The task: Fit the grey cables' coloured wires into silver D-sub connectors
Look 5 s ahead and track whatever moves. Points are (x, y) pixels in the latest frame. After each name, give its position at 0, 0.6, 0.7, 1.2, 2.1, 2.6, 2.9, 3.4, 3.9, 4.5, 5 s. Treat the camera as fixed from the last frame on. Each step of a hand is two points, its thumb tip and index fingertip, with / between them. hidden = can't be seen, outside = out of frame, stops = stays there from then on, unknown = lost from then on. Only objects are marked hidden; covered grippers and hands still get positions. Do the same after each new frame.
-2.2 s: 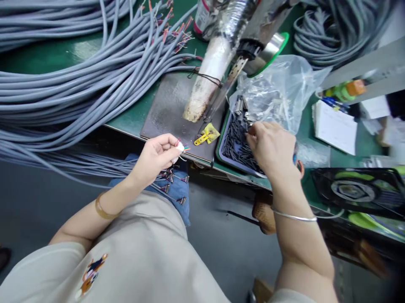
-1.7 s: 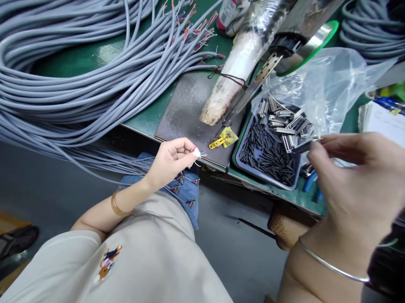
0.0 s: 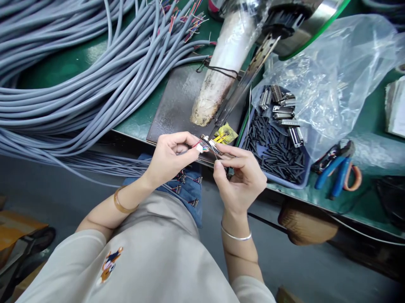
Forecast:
right hand: (214, 162)/(215, 165) (216, 161)/(215, 166) (216, 161)/(215, 166) (217, 162)/(216, 166) (216, 158)/(215, 161) (216, 160)/(216, 165) (216, 160)/(216, 165) (214, 158)/(217, 163) (213, 156)/(215, 160) (212, 157)/(215, 163) (210, 155)/(212, 157)

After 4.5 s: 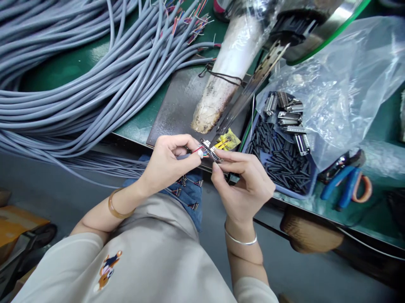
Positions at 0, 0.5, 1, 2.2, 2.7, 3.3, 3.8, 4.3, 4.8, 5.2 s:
grey cable with coloured wires: (199, 152) (198, 150) (199, 155) (196, 160) (188, 173) (178, 178) (186, 174) (192, 176) (192, 162) (192, 154)
silver D-sub connector: (210, 151) (211, 148) (208, 153) (209, 154) (202, 163) (193, 165) (199, 169) (201, 169) (202, 157) (205, 146)
thin silver solder wire: (252, 122) (249, 121) (250, 122) (242, 131) (258, 149) (244, 145) (242, 141) (232, 142) (235, 141) (237, 136)
left hand: (204, 155)/(199, 160) (203, 154)/(200, 160) (204, 158)/(200, 162) (205, 165)/(198, 155) (199, 178)/(193, 171) (182, 184)/(175, 180) (195, 178)/(182, 171) (204, 184)/(191, 175) (201, 166)/(190, 165) (198, 157)/(192, 159)
right hand: (213, 164)/(216, 170) (211, 162)/(213, 165) (214, 163)/(216, 167) (212, 165)/(214, 170) (282, 211)/(294, 200) (224, 184)/(228, 184) (219, 176)/(221, 179) (209, 171)/(210, 174) (208, 172)/(210, 175) (211, 167)/(214, 174)

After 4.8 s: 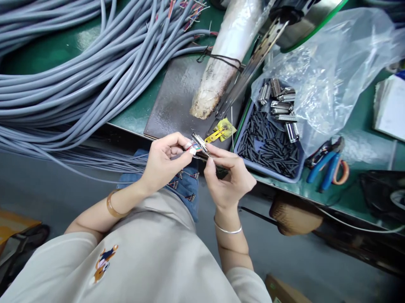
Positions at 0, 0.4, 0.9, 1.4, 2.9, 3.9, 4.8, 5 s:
grey cable with coloured wires: (191, 150) (191, 142) (191, 138) (192, 138) (188, 147) (192, 144) (195, 135) (196, 137)
silver D-sub connector: (201, 145) (203, 133) (206, 131) (206, 132) (203, 142) (204, 141) (207, 133) (208, 133)
left hand: (200, 153)/(189, 153) (197, 144)/(191, 147) (199, 141)/(192, 144) (198, 143)/(192, 145) (191, 151)/(195, 143) (203, 147)/(191, 150) (202, 140)/(195, 144) (202, 139)/(196, 142)
right hand: (207, 160)/(208, 163) (210, 155)/(213, 160) (212, 152)/(214, 156) (212, 148)/(214, 155) (208, 154)/(209, 160) (206, 156)/(208, 159) (209, 147)/(213, 153) (209, 147)/(213, 151)

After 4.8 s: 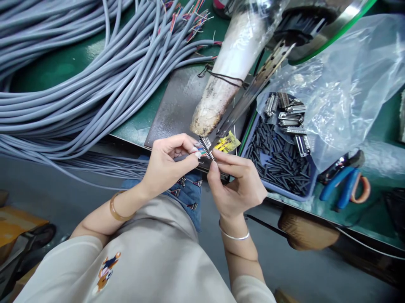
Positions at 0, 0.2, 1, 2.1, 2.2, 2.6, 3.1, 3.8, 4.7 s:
grey cable with coloured wires: (195, 151) (196, 153) (194, 155) (194, 157) (192, 157) (193, 171) (188, 195) (191, 185) (190, 173)
silver D-sub connector: (208, 148) (209, 149) (210, 149) (210, 151) (208, 153) (210, 177) (209, 184) (204, 172) (200, 168)
thin silver solder wire: (235, 139) (236, 140) (234, 140) (238, 137) (236, 139) (245, 145) (226, 143) (226, 143) hidden
left hand: (202, 156)/(195, 160) (202, 155)/(196, 158) (202, 157)/(194, 161) (199, 159)/(195, 164) (199, 160)/(195, 164) (207, 177)/(192, 175) (197, 201)/(197, 202) (191, 191)/(199, 186) (199, 179)/(189, 174)
right hand: (210, 162)/(214, 169) (210, 162)/(214, 168) (208, 162)/(212, 169) (207, 163)/(211, 174) (206, 166)/(210, 176) (219, 191)/(223, 200) (210, 179)/(218, 188) (207, 185)/(205, 189) unknown

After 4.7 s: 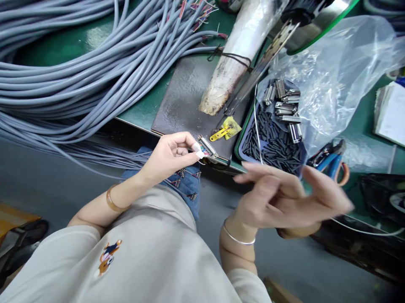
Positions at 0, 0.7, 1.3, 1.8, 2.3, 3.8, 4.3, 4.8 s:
grey cable with coloured wires: (198, 152) (202, 133) (203, 132) (202, 135) (202, 133) (188, 179) (198, 174) (201, 157)
silver D-sub connector: (208, 147) (214, 128) (216, 127) (216, 126) (215, 125) (205, 172) (214, 177) (216, 148)
thin silver solder wire: hidden (237, 122) (234, 122) (233, 126) (234, 124) (269, 125) (265, 92) (265, 92)
small black heat-shrink sleeve: hidden hidden hidden hidden hidden hidden (266, 146) (225, 159)
left hand: (207, 157)/(197, 154) (210, 137)/(199, 136) (213, 134)/(202, 135) (215, 136)/(203, 137) (213, 133)/(203, 134) (191, 181)/(199, 182) (204, 182)/(198, 178) (207, 164)/(205, 154)

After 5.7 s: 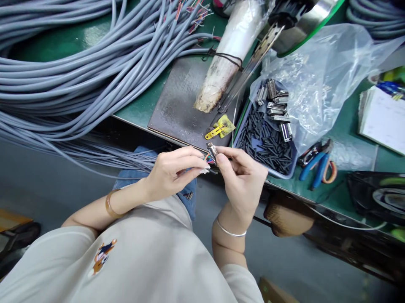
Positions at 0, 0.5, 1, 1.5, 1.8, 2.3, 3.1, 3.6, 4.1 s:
grey cable with coloured wires: (201, 165) (191, 145) (196, 135) (198, 128) (197, 129) (198, 127) (198, 137) (199, 126) (197, 129)
silver D-sub connector: (213, 153) (201, 138) (206, 127) (209, 122) (208, 123) (209, 122) (209, 128) (211, 122) (206, 124)
thin silver solder wire: (236, 116) (243, 126) (226, 120) hidden hidden hidden hidden hidden hidden
left hand: (206, 170)/(206, 172) (201, 150)/(186, 148) (203, 139)/(191, 137) (206, 135)/(196, 133) (207, 134)/(191, 132) (206, 134)/(194, 131) (206, 143)/(197, 138) (215, 133)/(196, 129) (208, 137)/(194, 133)
right hand: (218, 154)/(215, 149) (270, 163)/(268, 149) (210, 142)/(212, 146) (212, 135)/(213, 135) (210, 137)/(214, 139) (210, 133)/(213, 136) (215, 143)/(217, 142) (212, 138)/(214, 138) (210, 140)/(213, 143)

